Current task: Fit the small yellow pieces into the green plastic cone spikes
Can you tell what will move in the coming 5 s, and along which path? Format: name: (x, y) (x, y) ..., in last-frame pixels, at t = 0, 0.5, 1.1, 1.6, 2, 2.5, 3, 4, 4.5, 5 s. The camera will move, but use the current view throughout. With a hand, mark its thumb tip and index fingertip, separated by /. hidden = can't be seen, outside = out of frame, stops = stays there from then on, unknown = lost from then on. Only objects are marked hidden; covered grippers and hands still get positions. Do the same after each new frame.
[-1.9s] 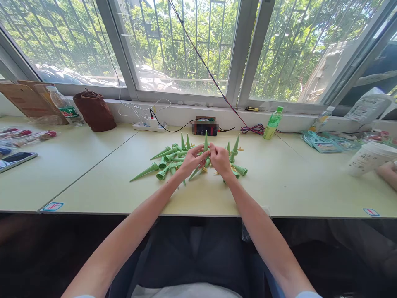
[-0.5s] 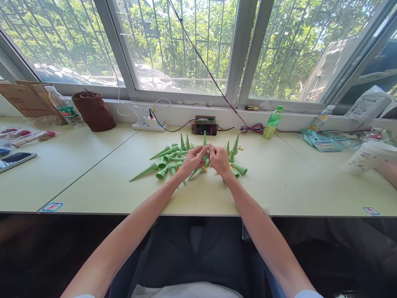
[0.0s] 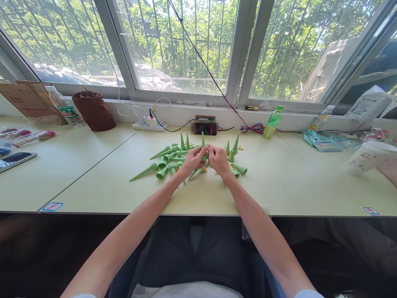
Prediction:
green plastic cone spike: (203, 143) (203, 144) (204, 144) (204, 149) (204, 148) (203, 149) (203, 150) (204, 151) (205, 156) (206, 154)
left hand: (209, 148)/(207, 155) (210, 149)/(208, 156) (211, 150)/(209, 156) (202, 142)/(208, 155) (202, 142)/(201, 157) (203, 142)/(201, 158) (203, 142)/(203, 157) (205, 147)/(201, 152) (207, 151)/(207, 149) (208, 149)/(205, 145)

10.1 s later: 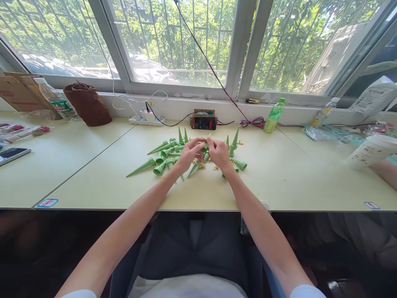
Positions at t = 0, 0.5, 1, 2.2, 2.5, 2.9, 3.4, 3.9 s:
green plastic cone spike: (205, 145) (208, 138) (207, 137) stops

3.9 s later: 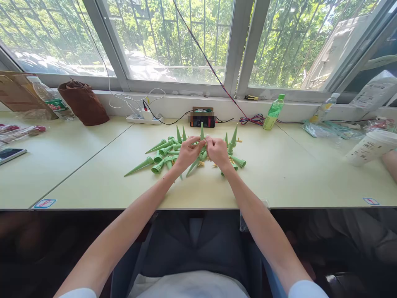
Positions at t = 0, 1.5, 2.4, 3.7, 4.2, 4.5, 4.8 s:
green plastic cone spike: (202, 134) (199, 138) (201, 142) (203, 143) (206, 139) (199, 142) (203, 144)
left hand: (207, 142)/(204, 146) (206, 142)/(206, 145) (202, 136)/(200, 145) (207, 141)/(201, 142) (207, 140)/(204, 138) (196, 132)/(200, 150) (203, 138)/(204, 147)
right hand: (205, 134)/(210, 151) (203, 137)/(206, 152) (204, 134)/(209, 150) (207, 132)/(211, 148) (213, 129)/(215, 147) (206, 133)/(211, 149) (206, 133)/(211, 149)

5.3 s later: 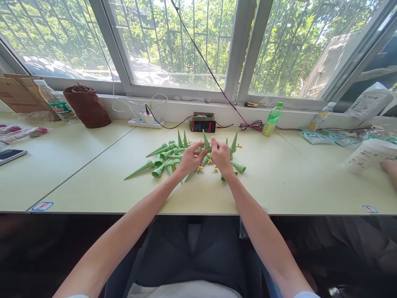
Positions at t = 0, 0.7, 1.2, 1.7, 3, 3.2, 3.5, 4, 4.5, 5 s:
green plastic cone spike: (207, 142) (205, 147) (206, 150) (209, 147) (208, 145) (208, 144) (208, 142) (204, 147) (209, 152) (206, 154)
left hand: (211, 151)/(208, 147) (204, 141)/(205, 157) (209, 151)/(206, 146) (206, 143)/(206, 155) (212, 158)/(210, 149) (211, 155)/(208, 147) (213, 152)/(205, 153) (204, 140)/(206, 156) (208, 146)/(206, 155) (210, 148)/(209, 147)
right hand: (212, 136)/(214, 152) (208, 138)/(212, 153) (208, 138)/(215, 153) (214, 135)/(216, 151) (212, 139)/(218, 153) (213, 137)/(216, 152) (213, 136)/(217, 152) (209, 140)/(214, 153) (207, 141)/(210, 156) (206, 142)/(212, 156)

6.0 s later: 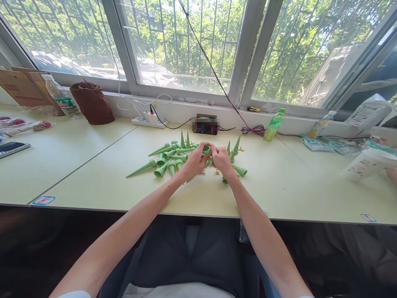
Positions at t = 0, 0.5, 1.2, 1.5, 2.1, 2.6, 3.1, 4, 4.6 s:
green plastic cone spike: (207, 151) (209, 151) (205, 149) (206, 152) (209, 142) (212, 145) (208, 146) (207, 148) (205, 145)
left hand: (211, 155)/(213, 147) (208, 143)/(207, 150) (204, 144)/(206, 158) (208, 147)/(207, 147) (213, 152)/(212, 146) (213, 153)/(212, 145) (210, 149)/(208, 149) (208, 150)/(205, 157) (208, 150)/(204, 151)
right hand: (210, 142)/(214, 158) (213, 140)/(216, 156) (209, 142)/(213, 157) (210, 142)/(214, 156) (213, 141)/(217, 155) (214, 141)/(217, 156) (212, 143)/(217, 157) (201, 149)/(210, 159) (211, 147)/(213, 154)

